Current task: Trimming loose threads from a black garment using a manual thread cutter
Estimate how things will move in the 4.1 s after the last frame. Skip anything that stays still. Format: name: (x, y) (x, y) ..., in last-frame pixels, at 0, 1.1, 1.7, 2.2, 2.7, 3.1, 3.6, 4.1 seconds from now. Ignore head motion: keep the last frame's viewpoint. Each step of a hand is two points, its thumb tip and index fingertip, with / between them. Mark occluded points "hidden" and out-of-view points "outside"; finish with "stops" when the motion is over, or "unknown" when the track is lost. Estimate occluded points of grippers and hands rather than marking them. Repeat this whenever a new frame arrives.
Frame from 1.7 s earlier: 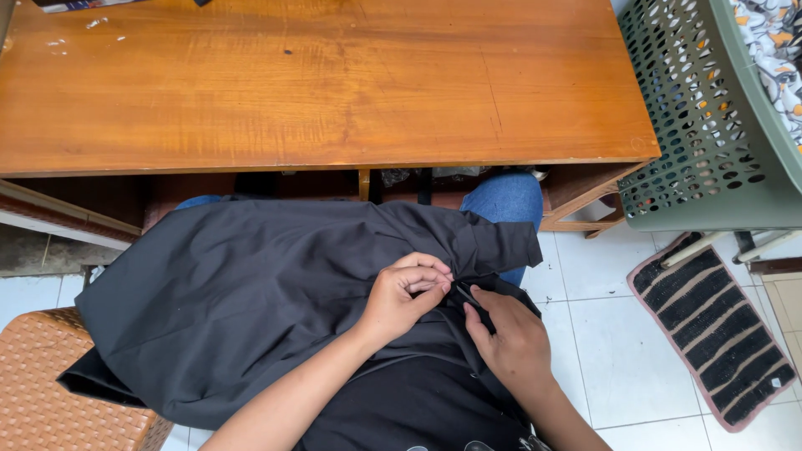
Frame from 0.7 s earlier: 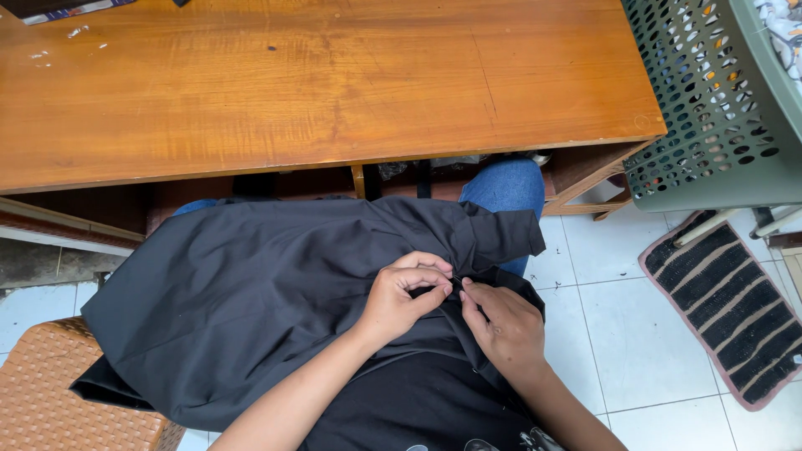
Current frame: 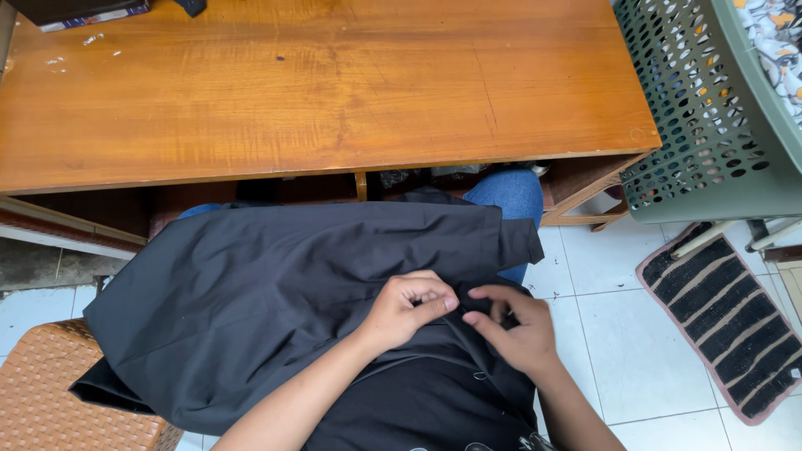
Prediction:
black garment: (301, 301) (303, 299) (317, 296) (314, 292) (311, 291) (304, 302) stops
black thread cutter: (504, 316) (547, 312) (533, 262) (542, 279) (507, 298) (527, 306) (613, 287) (561, 297)
long white thread: (480, 376) (480, 376) (480, 376) (480, 376) (444, 291) (457, 278) hidden hidden
left hand: (454, 301)/(457, 303) (443, 313)/(428, 279) (326, 201)/(319, 221) (258, 190)/(251, 197) (420, 268)/(415, 242) (404, 270)/(399, 245) (429, 293)/(423, 267) (412, 296)/(419, 291)
right hand: (469, 311)/(476, 293) (523, 308)/(519, 304) (503, 261)/(504, 249) (516, 276)/(516, 271) (480, 302)/(488, 279) (506, 305)/(507, 300) (595, 274)/(599, 267) (547, 269)/(543, 273)

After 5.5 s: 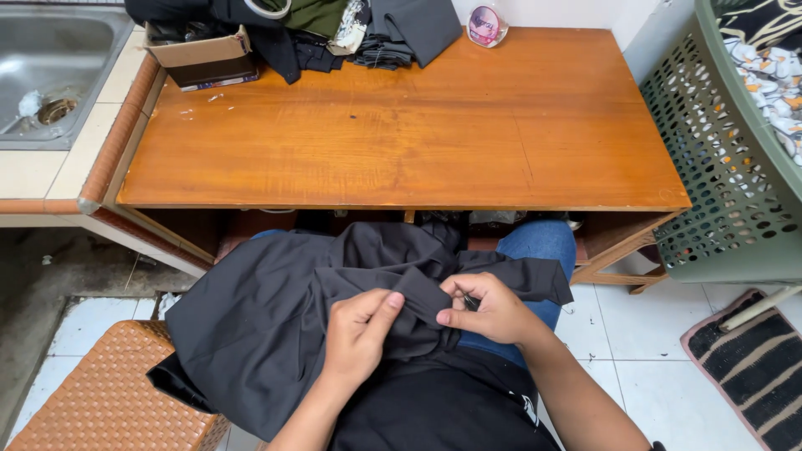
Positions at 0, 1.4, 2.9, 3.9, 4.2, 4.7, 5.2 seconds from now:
black garment: (338, 313) (344, 316) (366, 329) (349, 321) (347, 323) (343, 322) (353, 317)
black thread cutter: (469, 301) (526, 334) hidden (483, 398) (476, 390) (500, 340) (695, 337)
left hand: (396, 294)/(387, 323) (211, 287)/(232, 269) (430, 380)/(423, 384) (429, 359)/(393, 389) (426, 355)/(382, 387) (432, 381)/(438, 379) (401, 357)/(402, 362)
right hand: (437, 316)/(445, 312) (497, 348)/(507, 350) (782, 319)/(776, 320) (438, 397)/(437, 377) (446, 378)/(437, 379) (471, 333)/(478, 349) (703, 306)/(700, 322)

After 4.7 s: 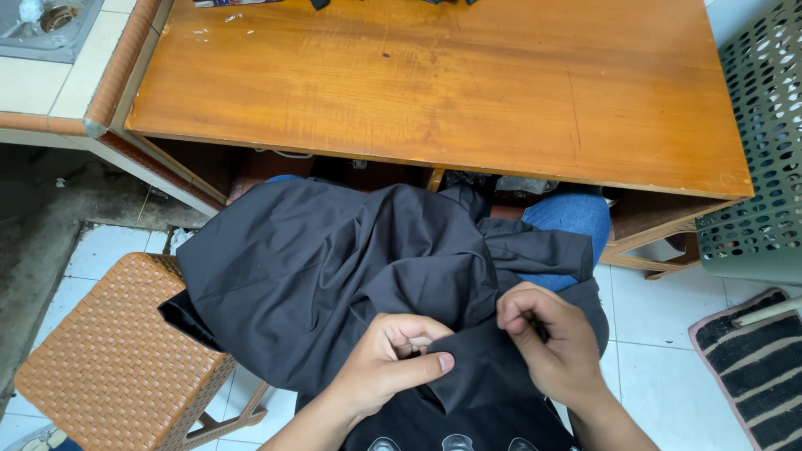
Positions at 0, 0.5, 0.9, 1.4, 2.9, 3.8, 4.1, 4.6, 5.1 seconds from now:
black garment: (363, 286) (373, 281) (377, 282) (370, 277) (391, 280) (384, 280) (375, 278) (368, 281) (363, 278)
black thread cutter: (536, 326) (747, 344) (627, 335) (594, 302) (620, 332) (553, 334) (582, 316) (544, 368) (517, 356)
left hand: (455, 359)/(460, 357) (421, 328)/(421, 333) (373, 322)/(369, 335) (299, 315)/(292, 316) (346, 263)/(342, 266) (494, 336)/(497, 349) (483, 331)/(480, 353) (483, 331)/(483, 345) (474, 321)/(469, 347)
right hand: (505, 315)/(508, 332) (764, 312)/(757, 330) (623, 282)/(605, 282) (567, 297)/(567, 293) (603, 305)/(596, 301) (529, 315)/(522, 333) (558, 302)/(560, 293) (532, 377)/(524, 337) (498, 350)/(507, 335)

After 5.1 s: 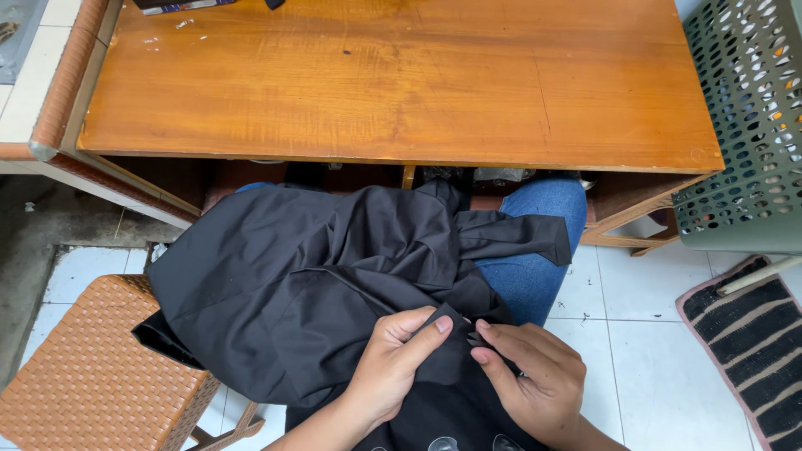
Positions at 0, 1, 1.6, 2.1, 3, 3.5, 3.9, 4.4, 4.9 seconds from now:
black thread cutter: (494, 352) (489, 338) (487, 336) (486, 334) (526, 333) (547, 322) (674, 314) (575, 339) (506, 364)
left hand: (449, 320)/(445, 347) (459, 328)/(468, 339) (462, 331)/(470, 337) (461, 327)/(471, 335) (459, 325)/(473, 329) (463, 331)/(468, 320) (461, 341)/(454, 333) (463, 355)/(472, 377) (477, 365)/(469, 368)
right hand: (475, 348)/(482, 331) (476, 333)/(482, 320) (475, 332)/(482, 320) (473, 329)/(479, 318) (505, 334)/(489, 288) (521, 313)/(513, 321) (669, 284)/(671, 293) (552, 331)/(538, 324) (510, 356)/(499, 349)

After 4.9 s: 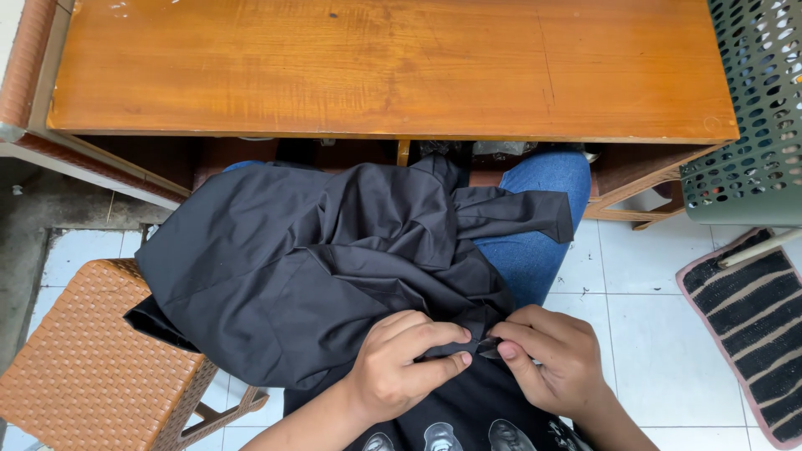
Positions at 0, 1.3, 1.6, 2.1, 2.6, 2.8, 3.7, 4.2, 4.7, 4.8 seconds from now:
black thread cutter: (501, 351) (489, 340) (489, 340) (509, 348) (534, 329) (562, 301) (751, 292) (740, 300) (489, 301) (487, 300)
left hand: (470, 354)/(462, 357) (467, 345)/(458, 356) (468, 345)/(456, 357) (468, 345)/(457, 355) (471, 347)/(458, 357) (471, 346)/(458, 357) (413, 284)/(413, 272) (402, 272)/(424, 270) (455, 312)/(454, 306) (456, 313)/(456, 307)
right hand: (505, 343)/(494, 335) (496, 320)/(499, 335) (494, 319)/(500, 335) (523, 333)/(507, 342) (496, 315)/(490, 317) (525, 291)/(521, 290) (735, 257)/(744, 266) (721, 267)/(729, 248) (450, 303)/(442, 294) (449, 302)/(444, 302)

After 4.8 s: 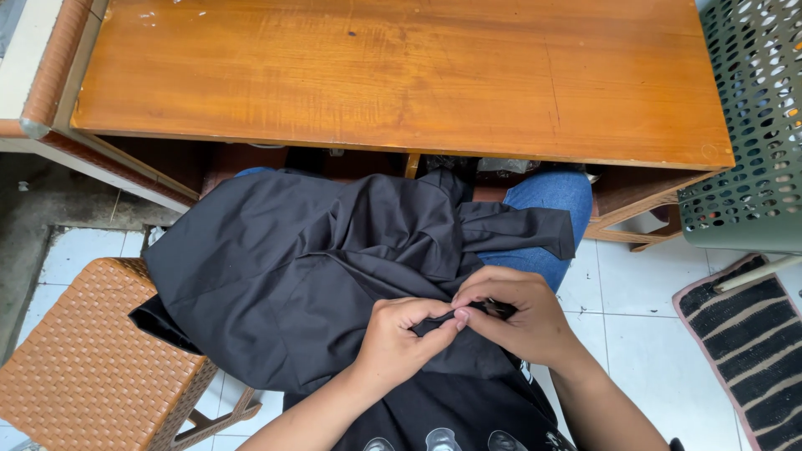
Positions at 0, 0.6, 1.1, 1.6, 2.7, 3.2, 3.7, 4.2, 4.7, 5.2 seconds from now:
black garment: (328, 276) (327, 280) (330, 271) (348, 258) (345, 254) (348, 249) (349, 249) (347, 259) (298, 196) (309, 108)
black thread cutter: (494, 307) (498, 308) (575, 259) (666, 195) hidden hidden hidden (612, 257) (677, 216) (525, 215)
left hand: (463, 319)/(464, 314) (434, 293)/(440, 310) (444, 318)/(430, 276) (311, 185)/(302, 163) (543, 216)/(542, 203) (510, 215)/(512, 218) (361, 165)/(374, 183) (327, 282)/(322, 267) (49, 110)/(32, 45) (348, 142)/(333, 160)
right hand: (456, 309)/(452, 308) (466, 305)/(476, 315) (541, 250)/(538, 249) (649, 175)/(634, 181) (612, 214)/(585, 198) (621, 218)/(595, 203) (658, 221)/(629, 199) (586, 243)/(588, 238) (646, 187)/(652, 187) (506, 196)/(500, 216)

